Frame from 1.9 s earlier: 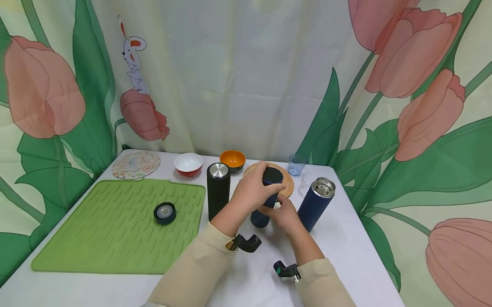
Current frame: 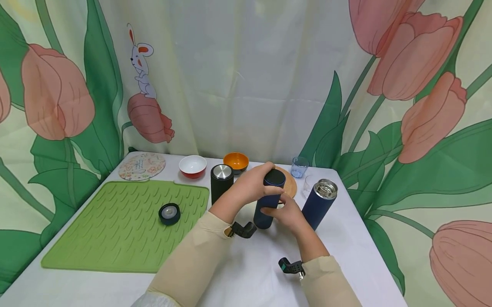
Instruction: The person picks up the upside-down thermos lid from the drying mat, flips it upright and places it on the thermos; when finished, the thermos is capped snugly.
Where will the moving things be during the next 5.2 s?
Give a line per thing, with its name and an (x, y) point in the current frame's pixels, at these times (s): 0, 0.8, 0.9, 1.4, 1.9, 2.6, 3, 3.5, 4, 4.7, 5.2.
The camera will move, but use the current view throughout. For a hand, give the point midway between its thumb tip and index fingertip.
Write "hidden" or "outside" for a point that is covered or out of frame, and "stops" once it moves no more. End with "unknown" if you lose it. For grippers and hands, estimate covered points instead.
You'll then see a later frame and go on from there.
navy thermos lid with steel top: (169, 214) (169, 214) (169, 214) (169, 214) (169, 214) (169, 214) (169, 214) (169, 214) (169, 214) (171, 212) (186, 215)
left hand: (283, 183) (283, 181) (283, 181) (279, 179) (282, 178) (282, 179) (281, 178) (282, 179) (222, 210) (172, 216) (188, 219)
right hand: (268, 202) (268, 202) (268, 202) (269, 203) (268, 204) (270, 203) (269, 200) (270, 198) (277, 220) (272, 240) (267, 238)

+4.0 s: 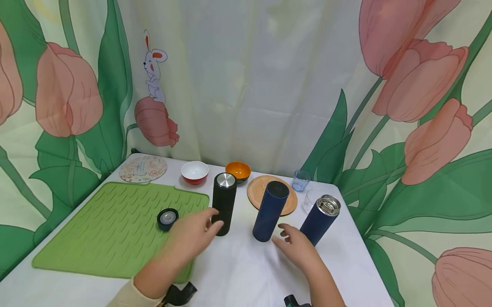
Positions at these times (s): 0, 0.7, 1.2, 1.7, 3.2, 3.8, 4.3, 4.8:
navy thermos lid with steel top: (168, 219) (170, 217) (186, 221) (225, 241) (242, 244) (240, 248) (239, 237) (242, 246)
left hand: (223, 218) (171, 221) (187, 225) (228, 245) (242, 247) (242, 245) (241, 240) (247, 248)
right hand: (277, 232) (272, 253) (267, 250) (246, 249) (246, 246) (247, 249) (253, 238) (247, 246)

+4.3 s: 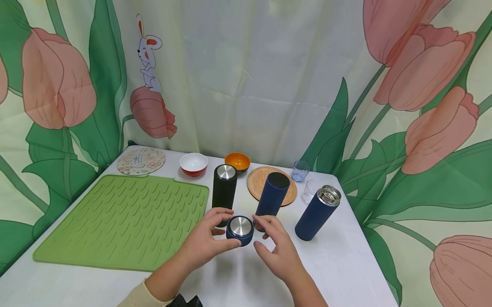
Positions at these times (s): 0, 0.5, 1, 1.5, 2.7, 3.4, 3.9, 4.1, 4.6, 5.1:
navy thermos lid with steel top: (240, 229) (244, 238) (241, 237) (241, 240) (332, 191) stops
left hand: (243, 232) (248, 240) (247, 240) (248, 244) (338, 191) (337, 192) (344, 192) (344, 195) (341, 193) (338, 190)
right hand: (254, 230) (249, 238) (277, 228) (333, 208) (318, 213) stops

